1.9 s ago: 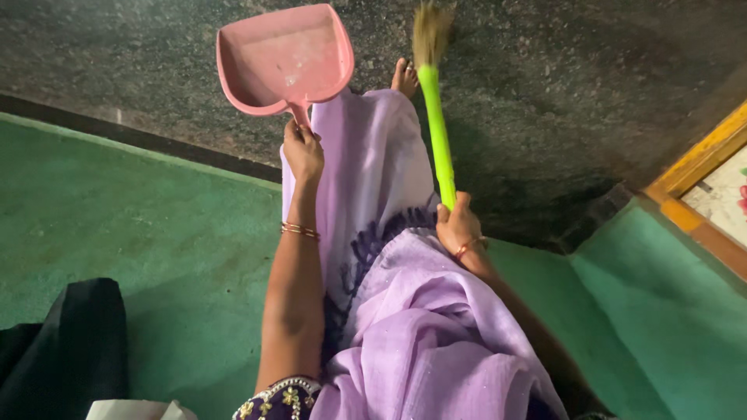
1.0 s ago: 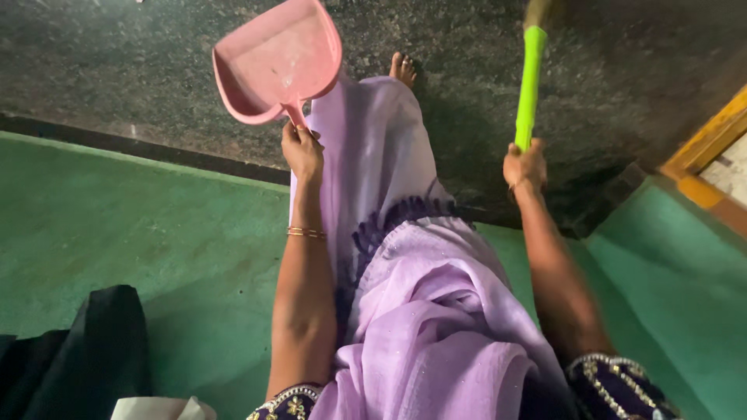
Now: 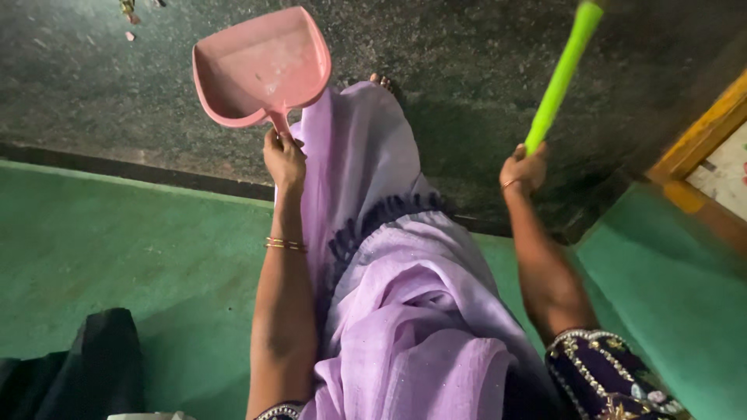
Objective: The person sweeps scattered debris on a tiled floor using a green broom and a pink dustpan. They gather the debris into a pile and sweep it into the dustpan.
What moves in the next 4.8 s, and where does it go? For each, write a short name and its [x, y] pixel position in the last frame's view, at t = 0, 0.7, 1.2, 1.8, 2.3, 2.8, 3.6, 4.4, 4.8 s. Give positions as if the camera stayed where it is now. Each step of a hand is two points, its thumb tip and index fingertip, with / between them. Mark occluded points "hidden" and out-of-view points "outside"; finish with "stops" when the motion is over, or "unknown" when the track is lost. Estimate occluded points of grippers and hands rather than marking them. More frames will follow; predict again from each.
pink plastic dustpan: [263, 69] [285, 26] outside outside outside outside outside outside outside
green-handled grass broom: [565, 70] [374, 59] [552, 60] outside [538, 26] outside [582, 9] outside outside
left hand: [284, 131]/[289, 130] [295, 97]/[300, 96] [284, 53]/[284, 45] [223, 15]/[232, 25] [238, 10]/[246, 12] [222, 3]/[231, 12] outside outside outside
right hand: [521, 145]/[542, 141] [412, 124]/[421, 95] [511, 128]/[527, 128] [361, 90]/[378, 60] [493, 108]/[514, 108] [446, 63]/[458, 65] [535, 81]/[546, 86] [477, 13]/outside [563, 51]/[591, 30]

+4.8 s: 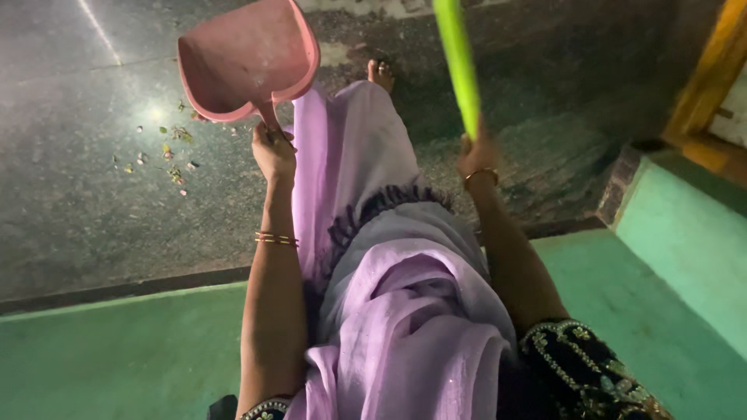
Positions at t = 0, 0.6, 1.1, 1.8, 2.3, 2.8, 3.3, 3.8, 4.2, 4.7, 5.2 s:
pink plastic dustpan: [250, 62] [252, 70] [262, 41] [263, 46] [257, 40] outside outside outside outside outside outside
green-handled grass broom: [459, 58] [437, 55] [405, 35] [525, 37] [363, 24] outside outside outside outside outside outside
left hand: [272, 124]/[280, 129] [272, 124]/[281, 131] [283, 109]/[291, 111] [283, 114]/[290, 111] [279, 103]/[287, 103] [243, 48]/[250, 49] outside outside outside outside outside
right hand: [466, 135]/[482, 113] [438, 121]/[451, 111] [444, 113]/[458, 87] [500, 102]/[516, 97] [419, 88]/[428, 61] [541, 29]/[550, 37] outside outside outside outside outside

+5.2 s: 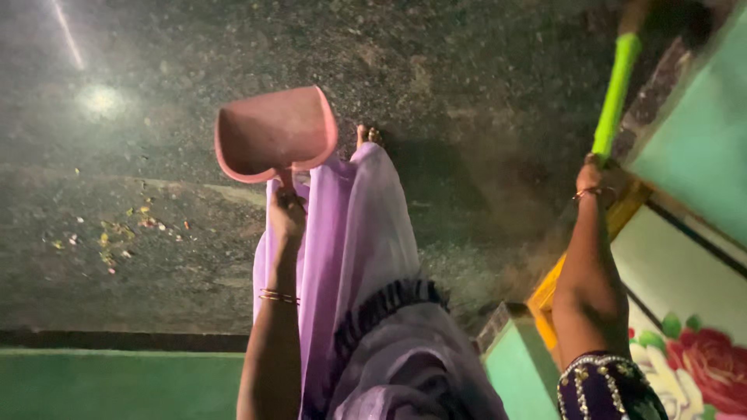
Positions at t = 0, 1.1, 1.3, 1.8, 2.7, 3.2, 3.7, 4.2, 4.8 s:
pink plastic dustpan: [277, 135] [235, 220] [224, 236] [176, 249] [172, 250] [180, 264] [182, 256] [179, 265] [190, 251]
green-handled grass broom: [619, 82] [269, 76] [211, 107] [328, 117] [299, 153] [185, 210] [297, 192] [219, 217] [348, 204]
left hand: [291, 193]/[293, 188] [264, 253]/[272, 250] [251, 267]/[259, 262] [205, 280]/[209, 272] [203, 280]/[208, 271] [209, 286]/[211, 280] [210, 281]/[213, 274] [210, 286]/[214, 278] [220, 273]/[225, 265]
right hand: [560, 140]/[569, 147] [315, 137]/[325, 117] [275, 157]/[278, 130] [348, 178]/[360, 175] [331, 222]/[342, 216] [242, 268]/[247, 245] [326, 264]/[339, 251] [270, 286]/[278, 261] [358, 244]/[365, 244]

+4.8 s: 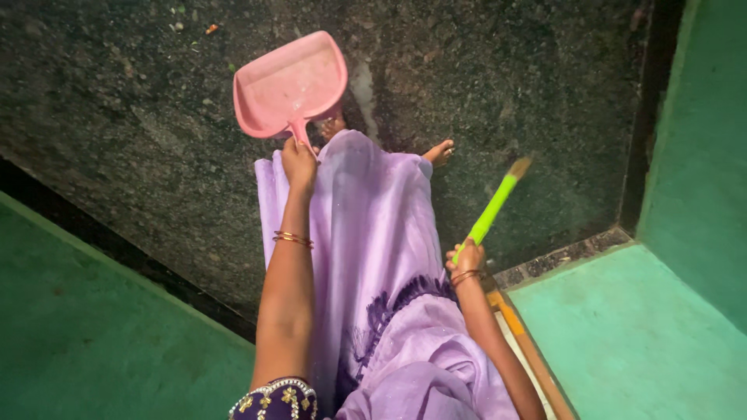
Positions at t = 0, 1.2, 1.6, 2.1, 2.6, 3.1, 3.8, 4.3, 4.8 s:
pink plastic dustpan: [291, 86] [261, 98] [265, 128] [352, 59] [349, 74] [325, 88] [287, 126] [270, 141] [256, 141]
green-handled grass broom: [496, 203] [500, 146] [448, 19] [620, 74] outside outside outside [304, 52] [389, 82]
left hand: [301, 140]/[306, 136] [277, 153]/[280, 147] [289, 173]/[289, 170] [373, 119]/[375, 115] [375, 128]/[375, 124] [358, 138]/[357, 132] [321, 170]/[318, 165] [305, 176]/[308, 176] [293, 171]/[295, 168]
right hand: [470, 234]/[466, 237] [482, 173]/[482, 176] [445, 124]/[460, 102] [582, 117]/[579, 121] outside [542, 59]/[546, 62] [498, 117]/[508, 98] [362, 142]/[366, 114] [429, 165]/[431, 145]

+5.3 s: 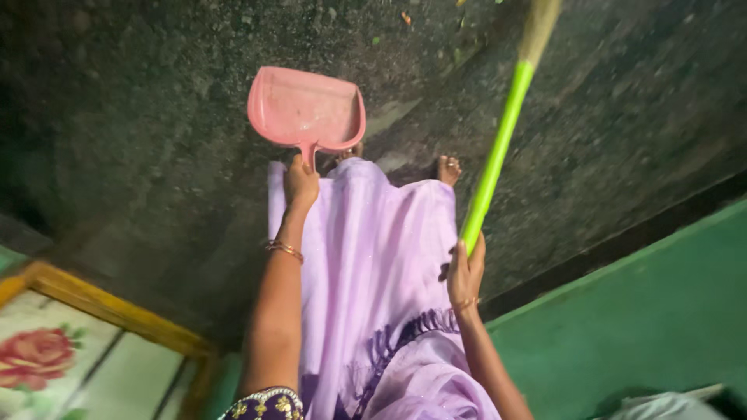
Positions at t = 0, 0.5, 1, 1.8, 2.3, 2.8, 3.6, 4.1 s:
pink plastic dustpan: [307, 112] [352, 146] [311, 200] [322, 241] [302, 284] [308, 274] [307, 289] [318, 278]
green-handled grass broom: [507, 131] [513, 117] [401, 190] [460, 145] [362, 235] [455, 160] [365, 165] [359, 186]
left hand: [309, 162]/[307, 158] [372, 192]/[374, 190] [355, 233]/[355, 226] [355, 271]/[356, 267] [336, 304]/[341, 302] [340, 297]/[341, 291] [341, 307]/[339, 304] [348, 300]/[344, 298]
right hand: [460, 245]/[473, 231] [510, 220]/[521, 206] [466, 287]/[470, 268] [478, 243]/[488, 233] [429, 296]/[433, 281] [476, 239]/[481, 234] [407, 224]/[411, 220] [397, 247]/[398, 242]

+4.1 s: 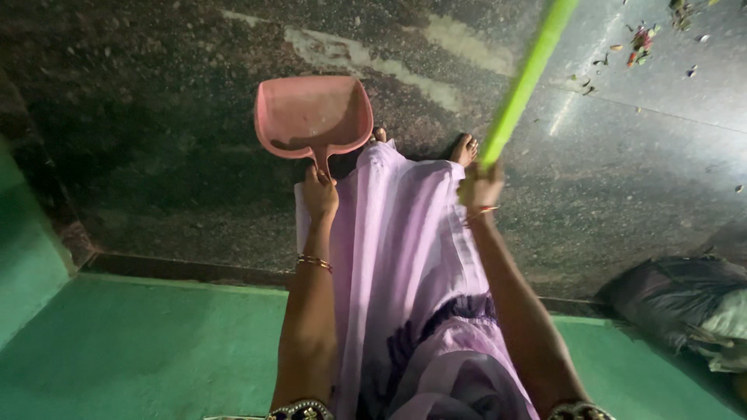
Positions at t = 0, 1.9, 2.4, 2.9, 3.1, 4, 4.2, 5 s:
pink plastic dustpan: [314, 118] [326, 119] [312, 117] [358, 69] [361, 38] [343, 57] [345, 30] outside
green-handled grass broom: [529, 72] [540, 42] [408, 26] outside outside outside outside outside
left hand: [328, 172]/[319, 166] [330, 171]/[329, 167] [332, 173]/[321, 164] [377, 136]/[364, 122] [377, 103]/[365, 90] [371, 117]/[361, 109] [365, 96]/[358, 88] [256, 42]/[245, 36]
right hand: [476, 163]/[480, 160] [521, 98]/[518, 103] [405, 113]/[397, 112] [491, 58]/[476, 57] [580, 20]/[575, 29] [441, 17]/[443, 14] outside/[551, 4] outside

